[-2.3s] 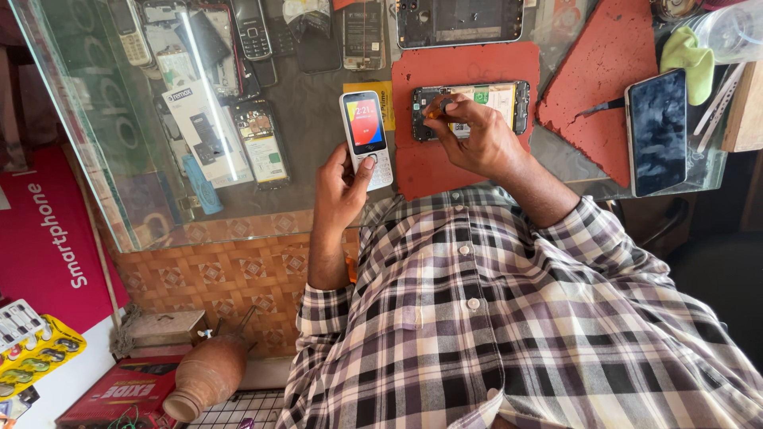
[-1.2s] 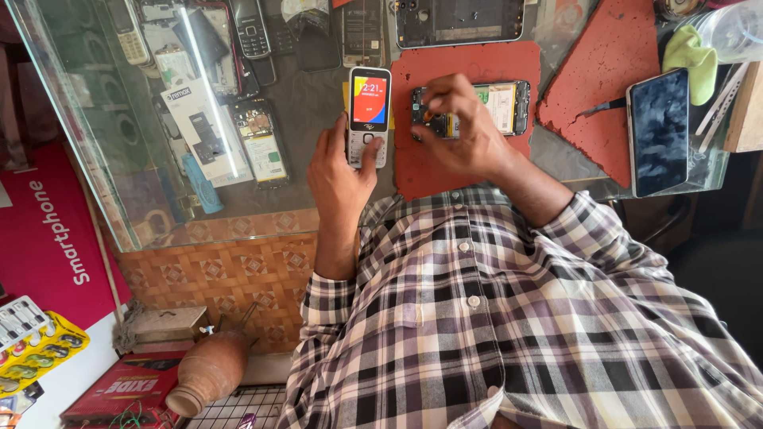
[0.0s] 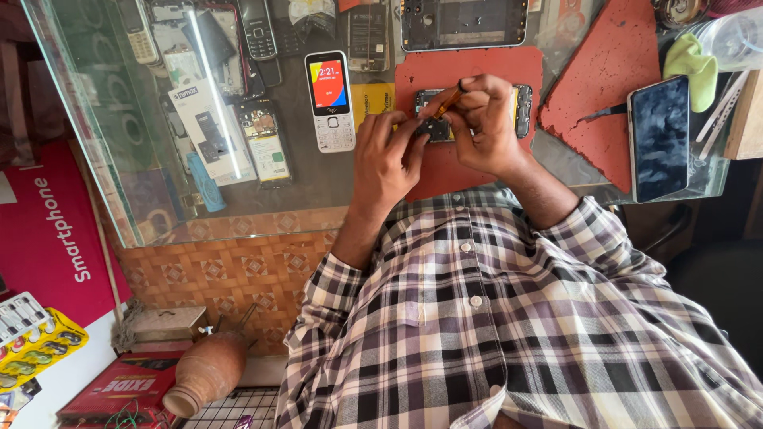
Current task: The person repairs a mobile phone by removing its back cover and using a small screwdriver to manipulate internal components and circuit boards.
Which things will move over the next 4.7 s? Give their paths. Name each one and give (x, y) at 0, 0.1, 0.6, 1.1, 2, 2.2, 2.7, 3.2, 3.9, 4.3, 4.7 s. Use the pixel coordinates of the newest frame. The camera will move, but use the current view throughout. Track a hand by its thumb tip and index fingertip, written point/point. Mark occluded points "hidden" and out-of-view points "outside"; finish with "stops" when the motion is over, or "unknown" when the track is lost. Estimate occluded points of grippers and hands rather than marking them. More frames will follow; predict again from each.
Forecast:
small orange screwdriver: (446, 104) (450, 101) (529, 51) (508, 77) (517, 90) (515, 95) (510, 99) (526, 91) (439, 94) (454, 114) (438, 88)
left hand: (423, 136)/(416, 120) (428, 131)/(421, 119) (431, 76)/(427, 73) (432, 115)/(431, 107) (430, 125)/(429, 120) (430, 123)/(427, 120) (451, 35)/(456, 24) (420, 118)/(410, 74) (435, 151)/(409, 100) (435, 149)/(419, 112) (434, 151)/(424, 109)
right hand: (449, 111)/(465, 85) (453, 108)/(474, 76) (510, 62)/(576, 30) (497, 90)/(551, 52) (506, 105)/(555, 62) (505, 108)/(552, 66) (501, 112)/(547, 70) (511, 101)/(563, 63) (440, 97)/(459, 79) (437, 102)/(441, 88) (430, 94)/(436, 69)

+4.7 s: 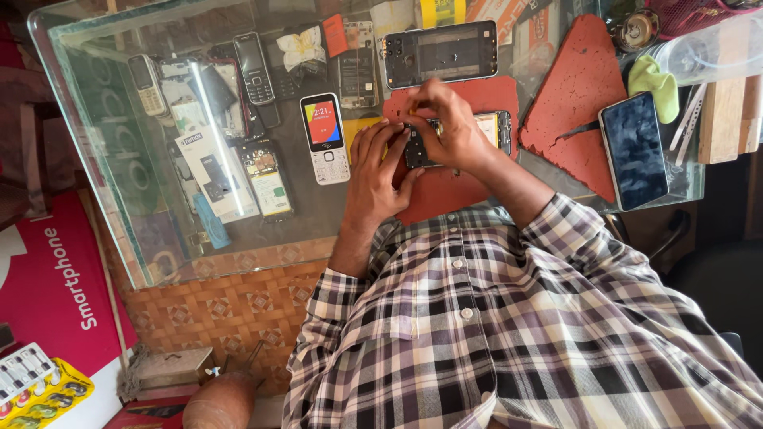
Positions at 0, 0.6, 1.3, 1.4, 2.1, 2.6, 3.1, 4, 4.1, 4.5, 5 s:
small orange screwdriver: (417, 112) (411, 107) (455, 69) (486, 39) (457, 101) (438, 134) (429, 139) (427, 148) (429, 151) (430, 140) (434, 137)
left hand: (421, 169)/(408, 132) (420, 167)/(406, 130) (418, 168)/(404, 132) (419, 168)/(403, 130) (433, 171)/(404, 119) (430, 171)/(403, 118) (429, 169)/(404, 118) (423, 166)/(408, 118) (421, 166)/(409, 118) (424, 166)/(406, 117) (425, 164)/(411, 113)
right hand: (412, 118)/(413, 96) (415, 116)/(409, 96) (445, 82)/(471, 39) (463, 55)/(482, 21) (449, 118)/(479, 74) (426, 145)/(446, 121) (424, 150)/(441, 128) (419, 154)/(419, 136) (421, 156)/(423, 134) (418, 146)/(421, 125) (421, 146)/(430, 121)

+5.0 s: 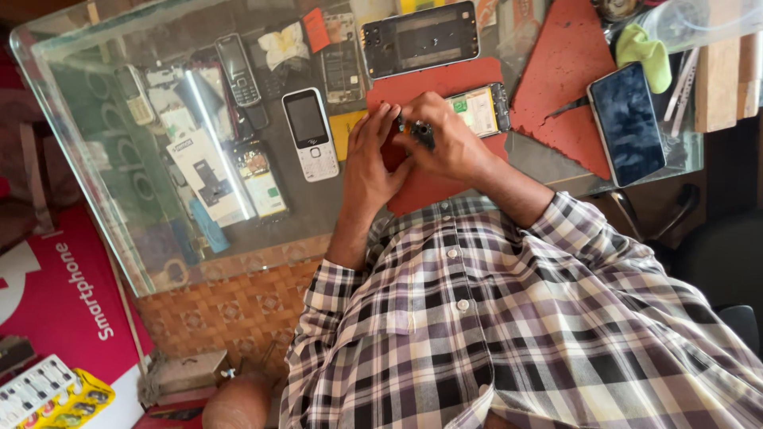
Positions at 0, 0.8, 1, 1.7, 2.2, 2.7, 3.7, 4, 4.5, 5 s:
small orange screwdriver: (416, 130) (457, 15) (464, 15) (425, 135) (427, 140) (418, 157) (418, 150) (425, 135) (448, 68) (437, 104)
right hand: (405, 140)/(410, 114) (461, 14)/outside (471, 12)/outside (425, 149)/(441, 129) (426, 151)/(440, 132) (422, 160)/(420, 152) (425, 151)/(423, 131) (434, 143)/(436, 114) (442, 86)/(470, 36) (434, 118)/(451, 78)

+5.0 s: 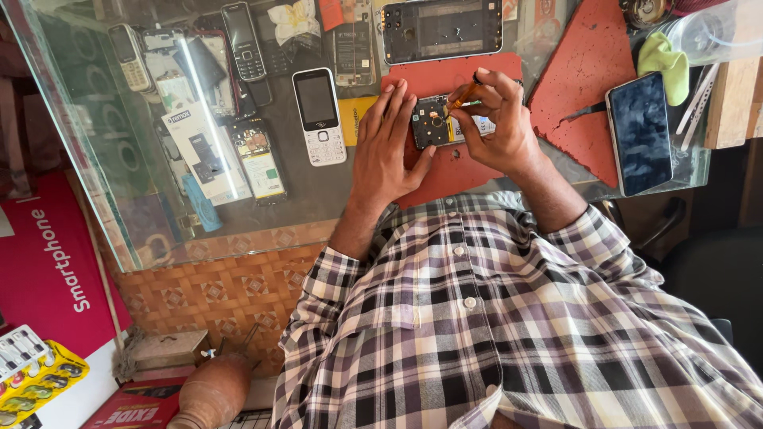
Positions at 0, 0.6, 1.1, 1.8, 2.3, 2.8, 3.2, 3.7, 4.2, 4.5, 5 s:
white keypad phone: (320, 116) (320, 116) (320, 116) (320, 116) (320, 116) (324, 102) (333, 112) (351, 105) (396, 98) (398, 92) (408, 94)
small orange screwdriver: (464, 94) (450, 108) (444, 123) hidden hidden (442, 128) (447, 122) (449, 118) (455, 111) stops
left hand: (430, 145)/(409, 94) (433, 150)/(409, 94) (421, 152)/(407, 97) (429, 144)/(415, 93) (429, 144)/(419, 93) (348, 114)/(289, 106) (353, 131)/(301, 116) (341, 124)/(354, 97) (385, 127)/(398, 90) (415, 152)/(396, 84) (421, 159)/(403, 92)
right hand: (457, 109)/(483, 68) (448, 122)/(457, 100) (443, 137)/(461, 104) (428, 161)/(432, 134) (432, 161)/(428, 138) (443, 140)/(453, 116) (445, 136)/(466, 102) (445, 136)/(468, 96) (446, 138)/(470, 95) stops

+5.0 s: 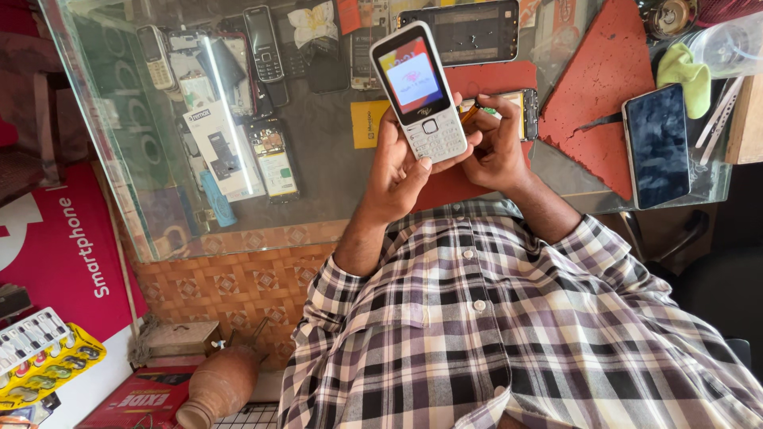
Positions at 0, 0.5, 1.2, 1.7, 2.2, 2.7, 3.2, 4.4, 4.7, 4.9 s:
white keypad phone: (420, 95) (420, 97) (451, 119) (449, 122) (458, 122) (452, 114) stops
small orange screwdriver: (470, 113) (489, 128) (491, 132) (480, 163) (497, 167) (495, 159) (497, 159) (493, 168) stops
left hand: (430, 158)/(414, 93) (418, 161)/(409, 101) (432, 143)/(437, 120) (436, 145)/(428, 107) (445, 148)/(433, 107) (441, 142)/(427, 101) (443, 141)/(431, 102) stops
right hand: (461, 140)/(486, 97) (475, 143)/(478, 100) (480, 141)/(474, 130) (446, 188)/(458, 124) (457, 182)/(450, 122) (459, 175)/(455, 125) (460, 173)/(454, 126) (455, 177)/(458, 122) stops

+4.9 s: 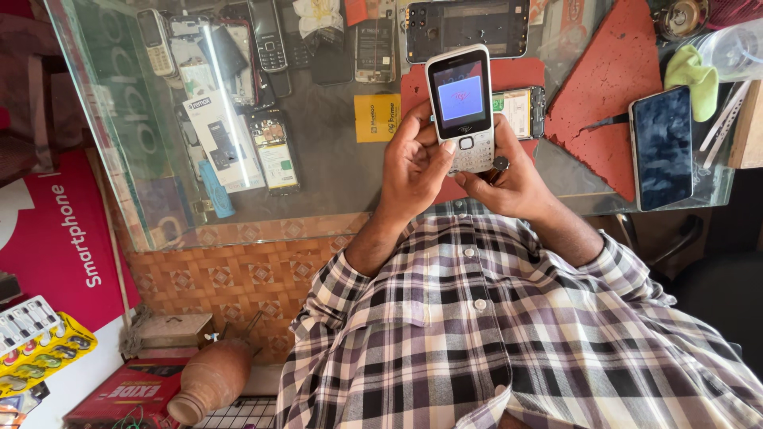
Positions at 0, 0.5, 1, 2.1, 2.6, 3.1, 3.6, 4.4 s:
white keypad phone: (461, 111) (483, 97) (482, 96) (489, 97) (467, 107) (472, 104) stops
small orange screwdriver: (498, 168) (514, 158) (511, 156) (515, 155) (501, 164) (508, 157) stops
left hand: (452, 142)/(445, 98) (461, 161)/(457, 103) (461, 157)/(453, 101) (463, 158)/(462, 106) (451, 139)/(459, 107) (457, 137)/(442, 82) (458, 138)/(445, 84) (455, 149)/(444, 86)
right hand: (463, 176)/(468, 119) (480, 159)/(478, 116) (477, 154)/(477, 115) (481, 145)/(483, 108) (463, 173)/(475, 113) (472, 169)/(470, 106) (470, 170)/(467, 115) (482, 160)/(471, 111)

